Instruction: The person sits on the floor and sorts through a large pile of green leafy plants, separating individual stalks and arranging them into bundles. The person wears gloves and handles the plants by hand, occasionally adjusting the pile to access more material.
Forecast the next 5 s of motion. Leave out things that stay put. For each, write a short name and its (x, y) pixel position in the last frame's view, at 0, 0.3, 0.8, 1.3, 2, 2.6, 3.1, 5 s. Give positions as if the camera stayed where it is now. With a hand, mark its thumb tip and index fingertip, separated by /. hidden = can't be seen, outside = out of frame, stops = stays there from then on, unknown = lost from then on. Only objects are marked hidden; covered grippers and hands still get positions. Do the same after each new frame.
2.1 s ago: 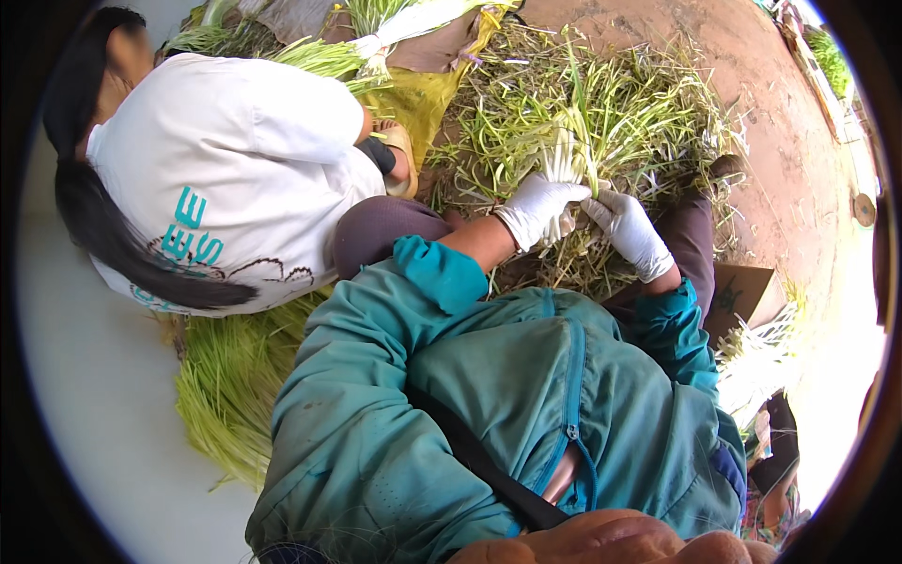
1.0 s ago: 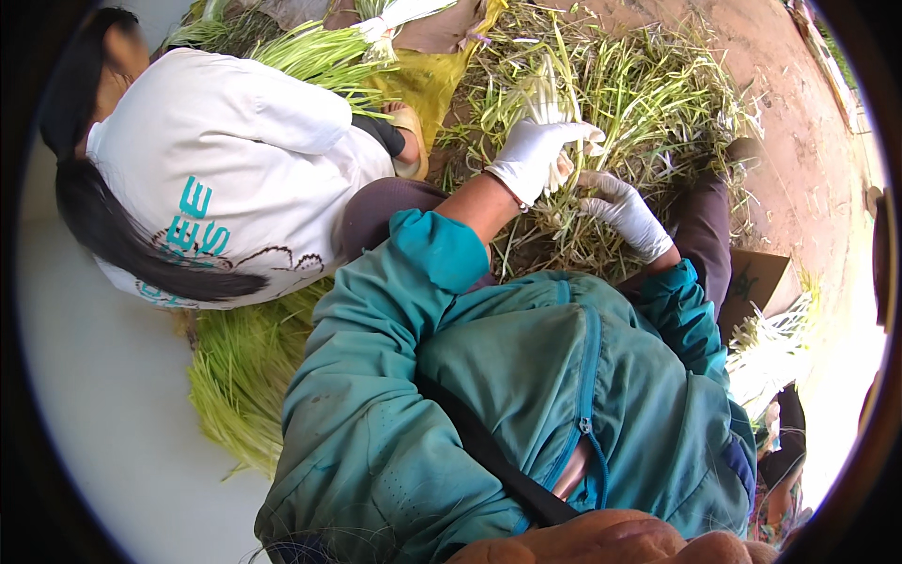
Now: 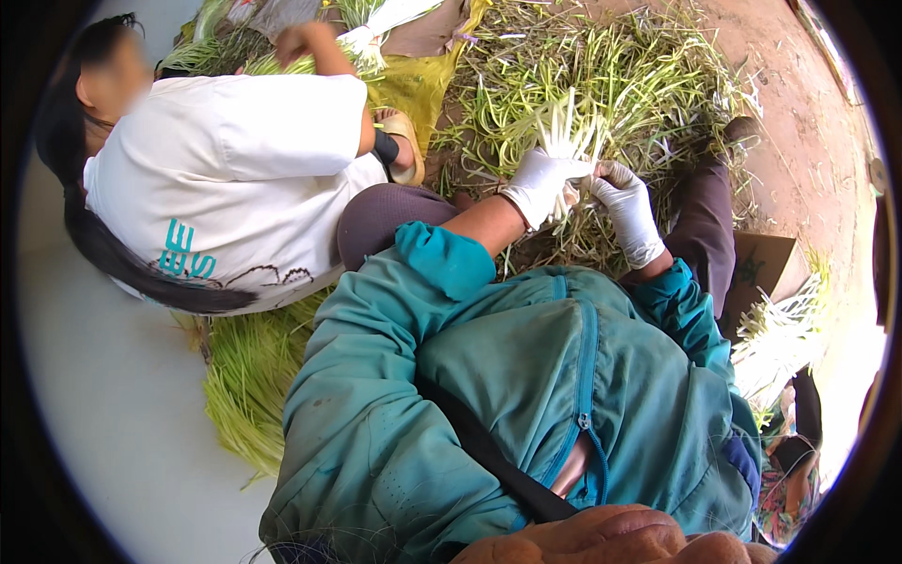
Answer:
bundle of peeled white stalks: (561, 158) (539, 137) (512, 130) (573, 162) (557, 137) (546, 125) (526, 115) (534, 137)
green leafy stalk: (592, 158) (612, 153) (612, 159) (612, 166) (588, 178) (574, 171) (565, 169) hidden
left hand: (594, 161)/(589, 161) (578, 142)/(578, 146) (539, 105)/(546, 104) (604, 182)/(603, 165) (577, 131)/(593, 137) (564, 114)/(582, 120) (549, 102)/(572, 108) (548, 117)/(569, 126)
right hand: (588, 179)/(587, 174) (694, 156)/(688, 151) (786, 193)/(777, 183) (621, 146)/(619, 149) (597, 191)/(593, 192) (598, 202)/(584, 174) (614, 235)/(604, 209) (583, 193)/(587, 206)

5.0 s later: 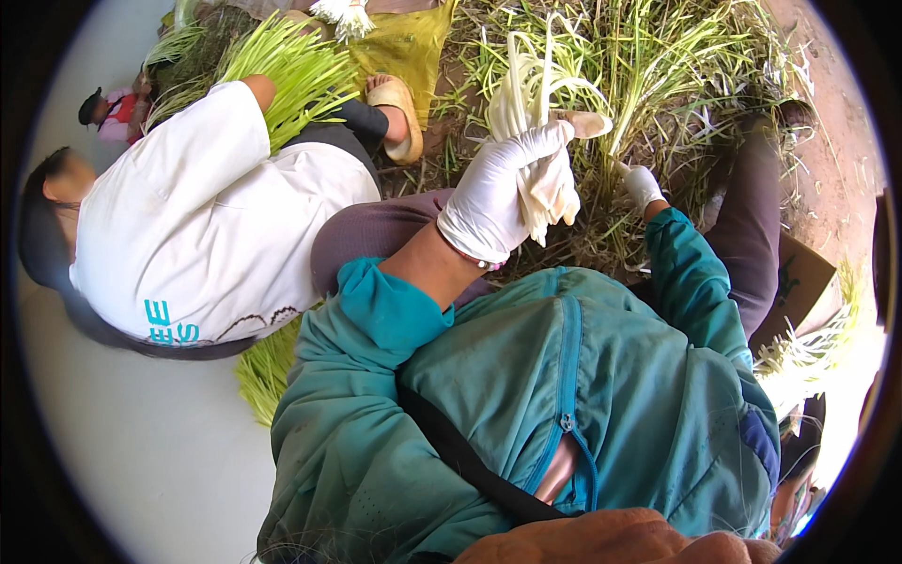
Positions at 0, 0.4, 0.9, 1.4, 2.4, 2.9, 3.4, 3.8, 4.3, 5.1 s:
bundle of peeled white stalks: (533, 148) (542, 132) (544, 141) (558, 214) (522, 179) (567, 199) (503, 193) (499, 219) (456, 119) (473, 117)
green leafy stalk: (630, 106) (653, 98) (726, 130) (616, 190) (581, 224) (603, 206) (577, 218) (565, 259) (575, 233) (543, 209)
left hand: (555, 121)/(585, 131) (566, 108)/(605, 116) (579, 126)/(612, 121) (609, 213)/(623, 196) (590, 199)/(605, 195) (607, 227)/(608, 207) (554, 200)/(577, 194) (535, 218)/(575, 215) (433, 78)/(471, 72) (484, 98)/(514, 76)
right hand: (612, 164)/(616, 178) (643, 166)/(646, 164) (667, 197)/(660, 171) (613, 265)/(612, 238) (630, 253)/(629, 232) (648, 200)/(640, 201) (600, 255)/(585, 233) (599, 309)/(585, 308) (653, 344)/(639, 350) (782, 349)/(754, 327)

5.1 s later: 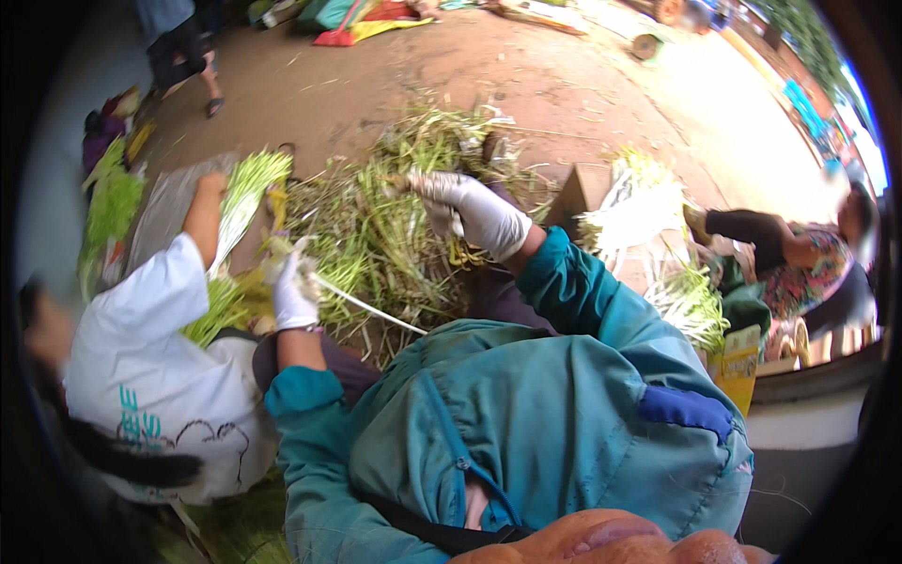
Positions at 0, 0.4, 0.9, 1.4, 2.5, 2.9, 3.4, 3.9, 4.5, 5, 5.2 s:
bundle of peeled white stalks: (292, 268) (312, 269) (356, 269) (351, 275) (335, 264) (301, 277) (319, 278) (312, 269) (303, 266) (322, 267) (329, 271)
green leafy stalk: (352, 299) (347, 300) hidden hidden hidden (348, 301) (366, 273) hidden hidden hidden hidden
green leafy stalk: hidden hidden hidden hidden hidden hidden hidden hidden (341, 233) (404, 207) (397, 220)
left hand: (290, 252)/(300, 242) (328, 262)/(332, 241) (376, 276)/(380, 253) (373, 277)/(362, 248) (353, 261)/(350, 246) (292, 255)/(309, 240) (332, 252)/(342, 242) (302, 247)/(321, 247) (300, 245)/(317, 238) (322, 244)/(339, 237) (332, 246)/(346, 240)
right hand: (420, 186)/(407, 201) (419, 268)/(405, 262) (381, 185)/(391, 210) (417, 165)/(407, 171) (455, 142)/(437, 147) (461, 97)/(457, 84) (383, 297)/(388, 314) (415, 236)/(410, 237) (410, 302)/(413, 307) (414, 248)/(408, 249) (419, 247)/(414, 245)

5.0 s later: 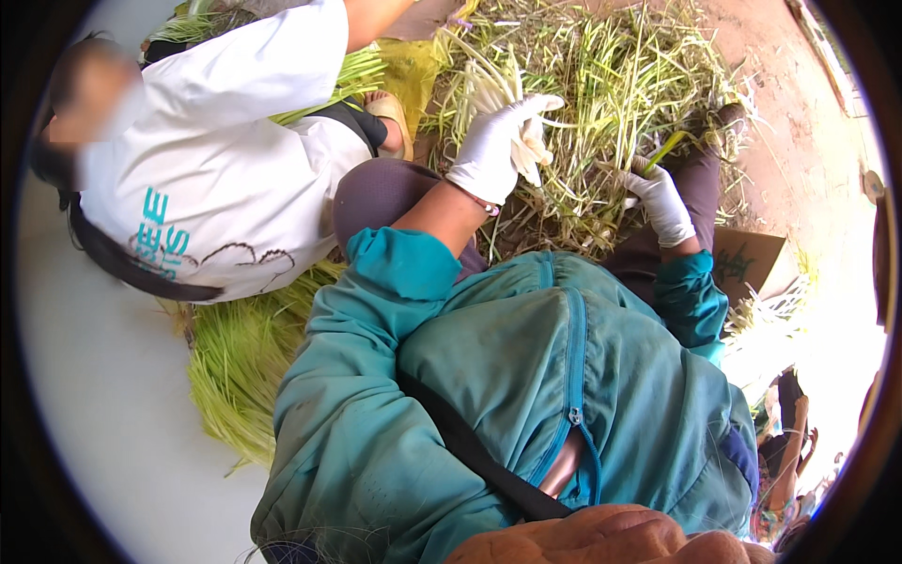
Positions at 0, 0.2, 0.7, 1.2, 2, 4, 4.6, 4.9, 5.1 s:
bundle of peeled white stalks: (513, 124) (517, 133) (507, 156) (509, 160) (524, 158) (437, 133) (439, 128) (450, 160) (447, 172)
green leafy stalk: (662, 148) (644, 154) (623, 178) (578, 178) (568, 186) (540, 185) (504, 223) (483, 265) (489, 278)
left hand: (534, 99)/(558, 103) (544, 111)/(562, 113) (543, 138)/(566, 141) (538, 137)/(559, 128) (557, 166)/(557, 132) (460, 113)/(460, 101) (436, 104)/(453, 111) (458, 141)/(473, 152) (458, 168)/(479, 174)
right hand: (619, 174)/(611, 166) (626, 179)/(620, 169) (616, 194)/(601, 183) (587, 206)/(588, 192) (608, 219)/(621, 200) (628, 229)/(630, 231) (692, 155)/(704, 132) (524, 293)/(505, 279) (542, 293)/(530, 288)

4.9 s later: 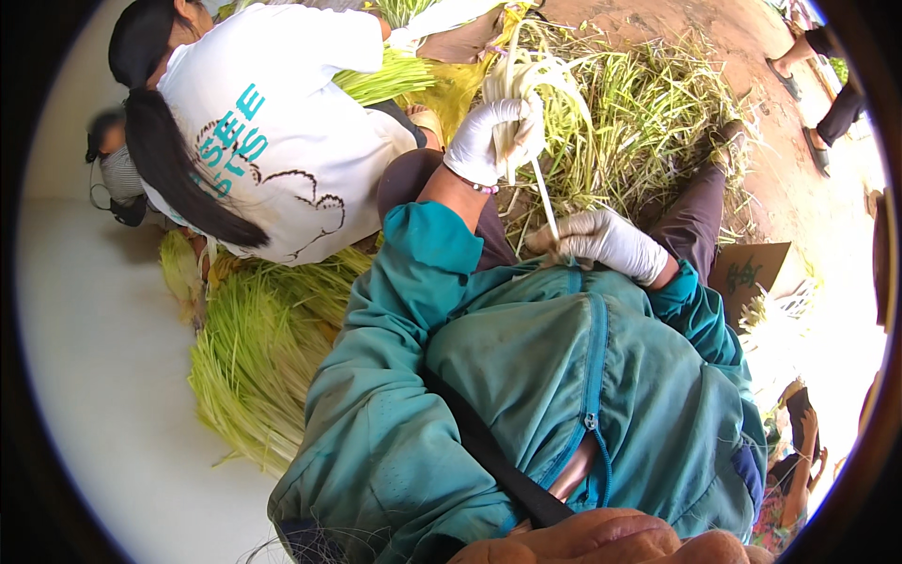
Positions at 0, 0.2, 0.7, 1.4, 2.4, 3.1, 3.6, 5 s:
bundle of peeled white stalks: (513, 116) (512, 120) (516, 115) (528, 126) (534, 117) (565, 164) (572, 164) (575, 165)
green leafy stalk: (541, 183) (547, 194) (545, 186) (545, 197) (579, 176) (590, 203) (600, 178) (599, 179)
left hand: (521, 99)/(531, 113) (522, 115)/(535, 127) (516, 111)/(533, 112) (543, 130)/(557, 130) (545, 94)/(554, 90) (597, 168)/(599, 155) (599, 176)/(602, 162) (596, 172)/(607, 159)
right hand: (564, 244)/(546, 237) (577, 256)/(565, 257) (610, 245)/(612, 251) (650, 138)/(647, 127) (597, 239)/(583, 243) (600, 230)/(587, 230) (591, 212)/(591, 209) (592, 216)/(590, 212)

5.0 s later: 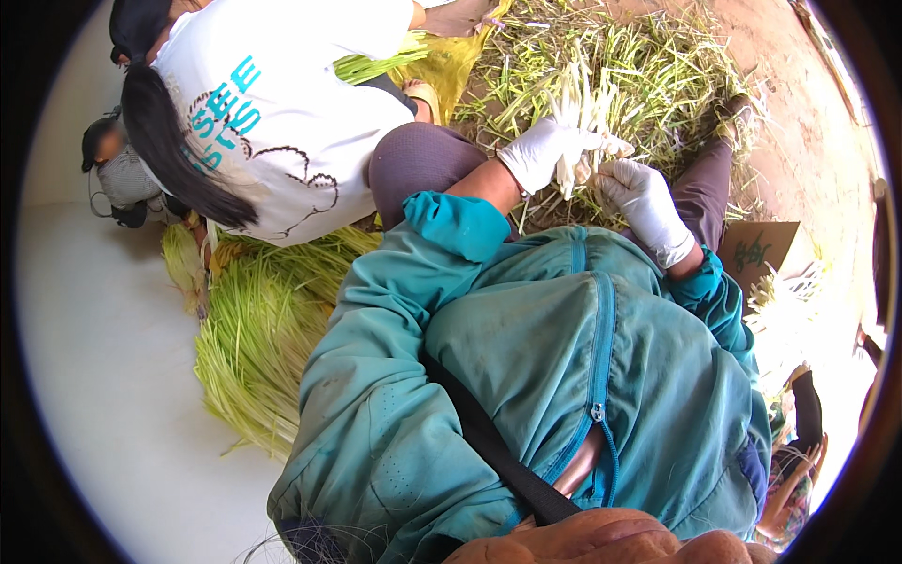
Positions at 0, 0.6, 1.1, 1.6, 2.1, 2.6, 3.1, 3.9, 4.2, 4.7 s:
bundle of peeled white stalks: (578, 130) (574, 130) (557, 112) (573, 122) (587, 130) (575, 140) (535, 49) (539, 34) (537, 27) (537, 23)
green leafy stalk: (603, 145) (602, 158) (593, 159) (598, 170) (594, 176) hidden hidden hidden hidden hidden
left hand: (600, 137)/(611, 124) (597, 128)/(607, 123) (578, 103)/(590, 104) (596, 123)/(607, 124) (608, 139)/(618, 135) (595, 134)/(602, 137) (527, 15)/(556, 12) (556, 28)/(565, 42) (555, 21)/(568, 36) (554, 20)/(566, 36)
right hand: (597, 184)/(595, 180) (615, 165)/(608, 174) (749, 216)/(736, 226) (617, 183)/(628, 120) (692, 159)/(680, 160) (690, 171)/(695, 150) (584, 252)/(585, 253) (598, 160)/(599, 166) (600, 151)/(626, 145) (599, 154)/(631, 135)

